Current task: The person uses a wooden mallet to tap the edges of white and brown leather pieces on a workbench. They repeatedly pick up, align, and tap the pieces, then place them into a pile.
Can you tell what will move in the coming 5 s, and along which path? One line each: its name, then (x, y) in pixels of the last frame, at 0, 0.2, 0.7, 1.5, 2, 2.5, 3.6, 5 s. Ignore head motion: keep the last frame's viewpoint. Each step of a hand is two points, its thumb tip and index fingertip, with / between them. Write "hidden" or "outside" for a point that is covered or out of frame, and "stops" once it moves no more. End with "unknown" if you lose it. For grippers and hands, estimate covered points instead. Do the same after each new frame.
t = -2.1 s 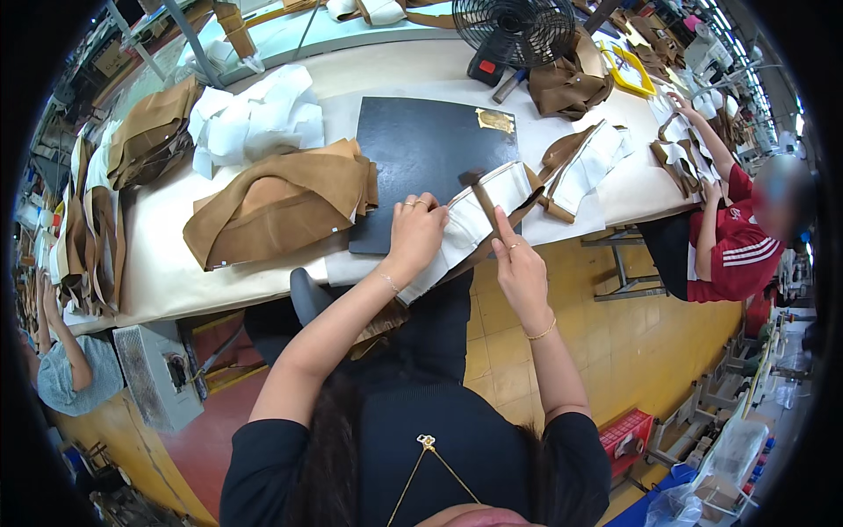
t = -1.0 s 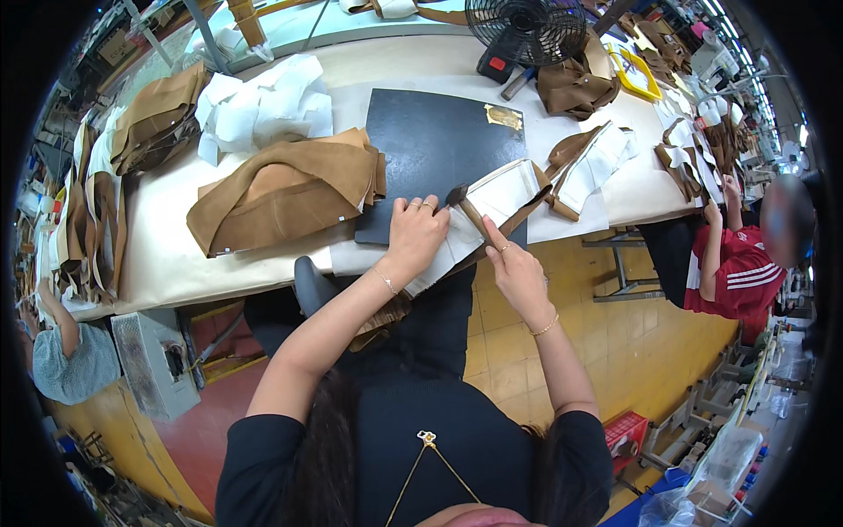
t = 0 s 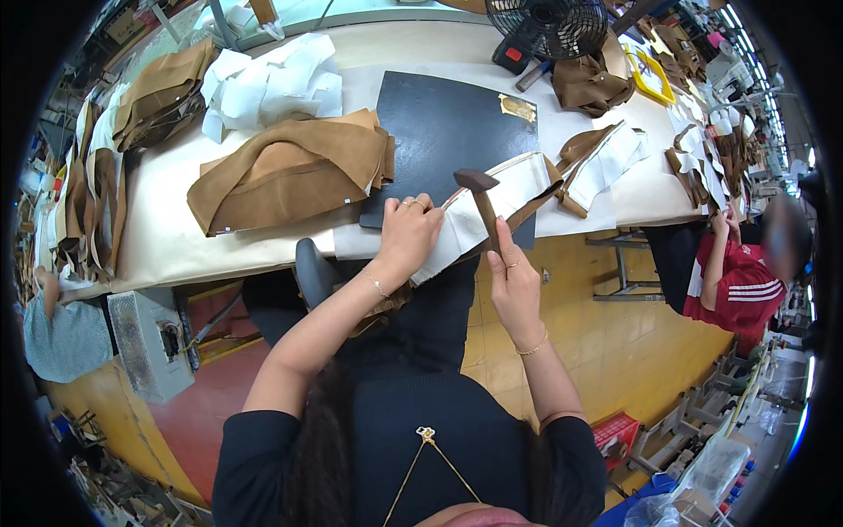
wooden-handled hammer: (487, 213) (481, 216) (508, 188) (493, 200) (475, 217) (469, 217) (465, 210) (470, 155)
brown leather upper with white lining: (482, 213) (485, 213) (499, 198) (501, 198) (503, 198) (503, 195) (502, 188) (489, 194)
left hand: (439, 221)/(438, 215) (443, 215)/(442, 213) (462, 191)/(459, 188) (449, 204)/(449, 197) (435, 214)/(438, 211) (429, 220)/(430, 217) (432, 205)/(430, 201) (210, 127)/(214, 123)
right hand: (486, 254)/(490, 217) (491, 254)/(491, 218) (509, 224)/(513, 188) (493, 241)/(497, 204) (486, 254)/(483, 220) (483, 254)/(481, 218) (480, 243)/(477, 208) (469, 191)/(483, 153)

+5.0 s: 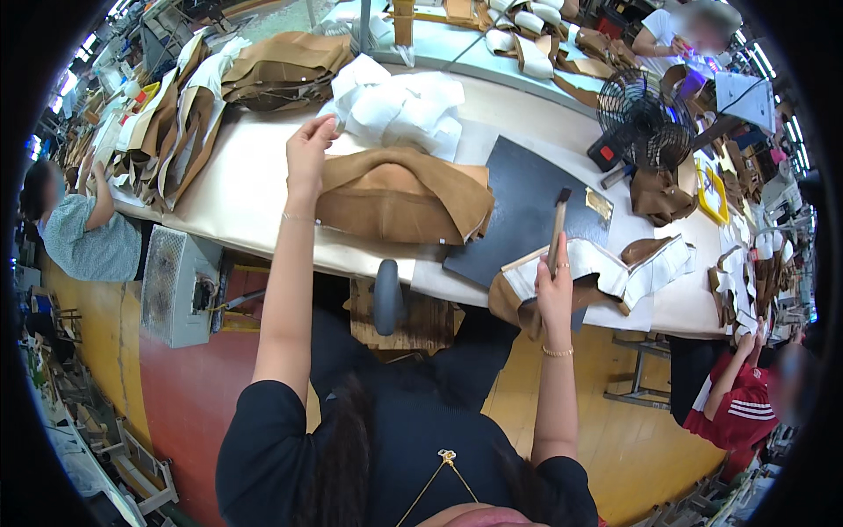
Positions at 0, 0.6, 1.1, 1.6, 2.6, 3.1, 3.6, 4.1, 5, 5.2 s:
wooden-handled hammer: (557, 235) (538, 215) stops
small white fabric piece: hidden hidden (343, 115) (422, 232) (206, 230) (162, 266) stops
small white fabric piece: hidden hidden (344, 116) (421, 234) (503, 262) (462, 267) (407, 265) (353, 295) (161, 328) (161, 328)
left hand: (332, 120)/(335, 118) (379, 114)/(365, 118) (326, 101)/(356, 97) (422, 225)/(421, 193) (179, 224)/(175, 210) (145, 261)/(144, 258) (150, 233)/(145, 229) (338, 294)/(335, 292) (142, 327)/(133, 336) (136, 264)/(117, 268)
right hand: (540, 264)/(561, 234) (524, 231)/(542, 211) (523, 235)/(526, 221) (457, 231)/(459, 223) (553, 249)/(543, 254) (512, 254)/(504, 263) (459, 249)/(454, 260) (426, 275)/(400, 287) (487, 288)/(483, 287) (624, 279)/(629, 281)

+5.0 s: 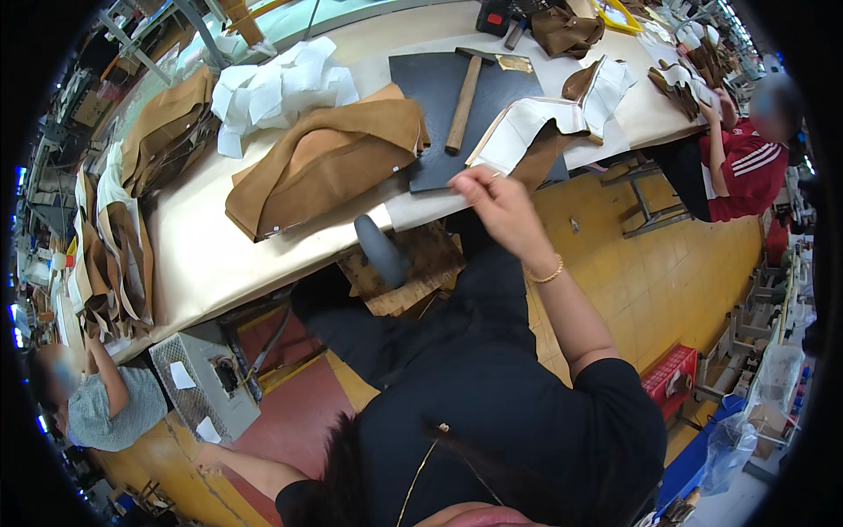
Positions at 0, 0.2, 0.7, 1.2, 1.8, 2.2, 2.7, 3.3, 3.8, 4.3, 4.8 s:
wooden-handled hammer: (465, 100) (465, 100) (465, 100) (465, 100) (465, 100) (465, 100) (465, 100) (465, 100) (476, 90) (516, 63) (583, 129)
brown leather upper with white lining: (524, 133) (518, 136) (530, 114) (547, 105) (446, 91) (466, 74) (466, 74) (466, 74) (466, 74) (452, 54) (498, 65)
brown leather upper with white lining: (602, 92) (602, 92) (602, 92) (602, 92) (602, 92) (614, 82) (688, 56) (588, 137) (576, 140) (561, 140) (545, 143)
left hand: (198, 448)/(197, 462) (152, 396)/(140, 412) (474, 133)/(442, 93) (470, 139)/(468, 145) (376, 101)/(366, 88) (449, 90)/(450, 64) (494, 116)/(492, 92) (448, 147)/(439, 137) (491, 191)/(493, 167) (485, 175)/(486, 159) (439, 169)/(447, 157)
right hand: (459, 183)/(455, 187) (577, 114)/(582, 114) (593, 56)/(594, 63) (637, 27)/(629, 31) (557, 78)/(564, 81) (587, 133)/(593, 129) (721, 42)/(718, 41) (465, 148)/(468, 149) (462, 107)/(470, 82) (545, 66)/(538, 59) (580, 165)/(588, 168)

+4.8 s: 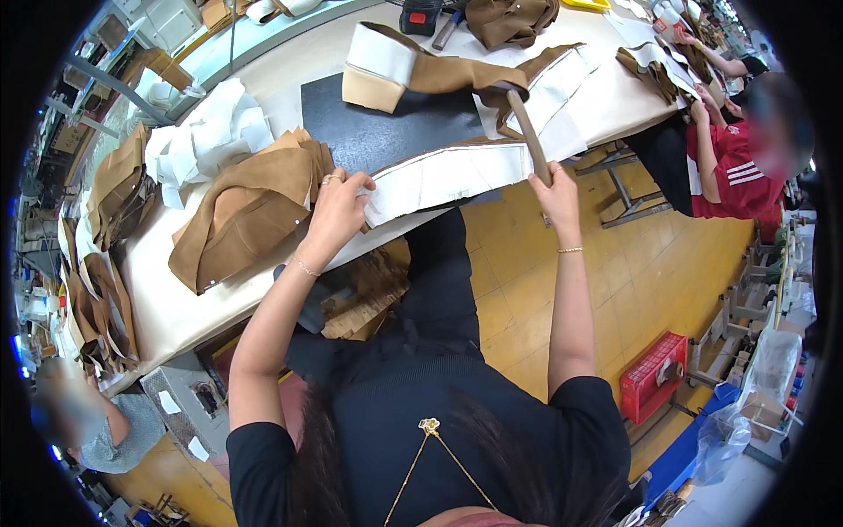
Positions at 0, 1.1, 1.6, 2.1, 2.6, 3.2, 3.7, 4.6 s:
wooden-handled hammer: (528, 133) (534, 114) (575, 97) (525, 138) (499, 124) (490, 126) (482, 127) (470, 141)
brown leather upper with white lining: (450, 177) (439, 177) (443, 151) (446, 161) (446, 166) (437, 168) (428, 177) (424, 177)
left hand: (362, 201)/(369, 187) (345, 208)/(345, 193) (381, 189)/(375, 169) (455, 141)/(454, 133) (465, 141)/(461, 139) (454, 145)/(453, 142) (445, 151)/(445, 149) (429, 167)/(429, 167)
right hand: (530, 173)/(541, 174) (512, 156)/(526, 157) (540, 116)/(550, 104) (518, 150)/(519, 131) (499, 139)/(498, 118) (491, 143)/(490, 124) (486, 140)/(485, 116) (462, 156)/(461, 125)

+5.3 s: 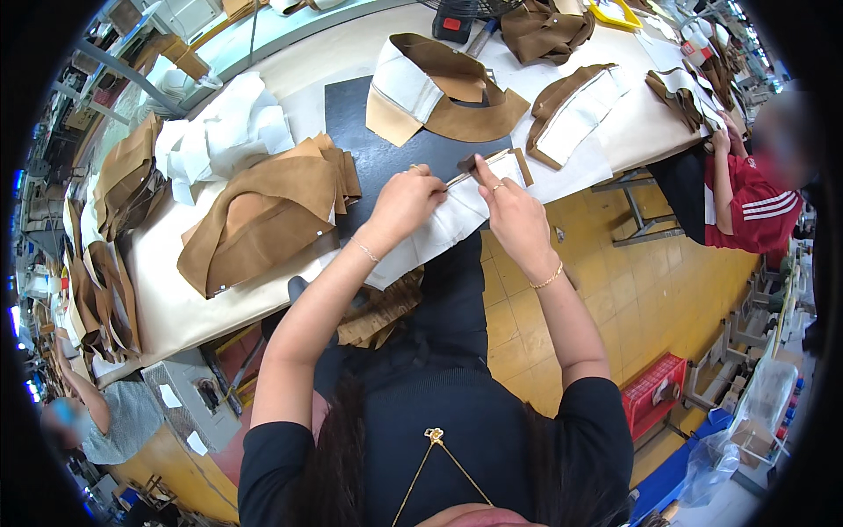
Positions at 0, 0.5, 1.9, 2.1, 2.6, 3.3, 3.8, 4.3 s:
wooden-handled hammer: (485, 184) (477, 197) (488, 173) (491, 164) (477, 182) (469, 193) (464, 191) (455, 208)
brown leather upper with white lining: (445, 219) (443, 221) (459, 201) (461, 201) (463, 203) (457, 210) (453, 210) (464, 193)
left hand: (442, 196)/(440, 190) (434, 199)/(434, 189) (453, 171)/(450, 163) (449, 182)/(446, 175) (447, 185)/(446, 179) (438, 194)/(434, 193) (428, 208)/(427, 208) (420, 219)/(422, 214)
right hand: (483, 188)/(478, 156) (473, 205)/(468, 173) (486, 175)/(484, 143) (489, 168)/(485, 138) (474, 182)/(470, 148) (468, 195)/(461, 164) (462, 195)/(456, 160) (451, 216)/(446, 177)

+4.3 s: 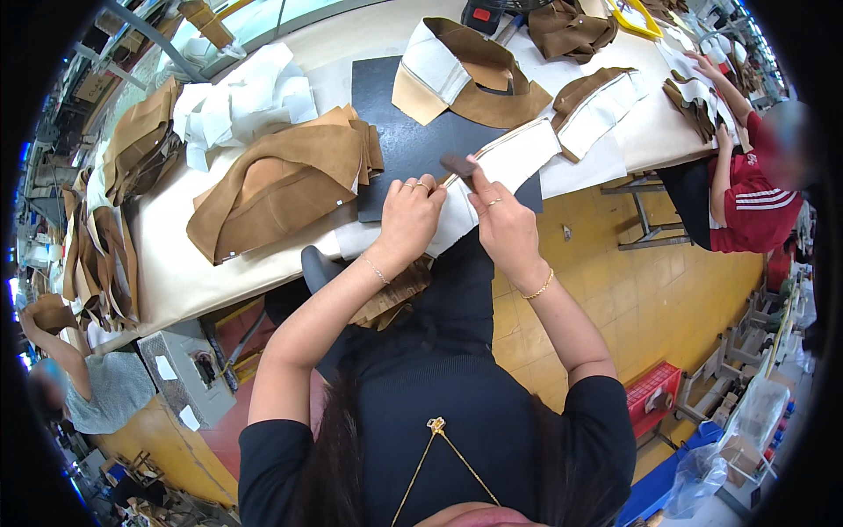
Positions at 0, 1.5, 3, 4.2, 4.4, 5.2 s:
wooden-handled hammer: (476, 188) (478, 167) (440, 199) (398, 121) (388, 125) (388, 125)
left hand: (437, 200)/(439, 196) (421, 199)/(424, 196) (415, 219)/(408, 214) (162, 393)/(162, 396) (153, 373)/(148, 386) (158, 373)/(157, 381)
right hand: (471, 195)/(469, 157) (469, 177)/(469, 140) (440, 207)/(430, 168) (386, 107)/(388, 82) (407, 127)/(405, 110) (413, 173)/(406, 161)

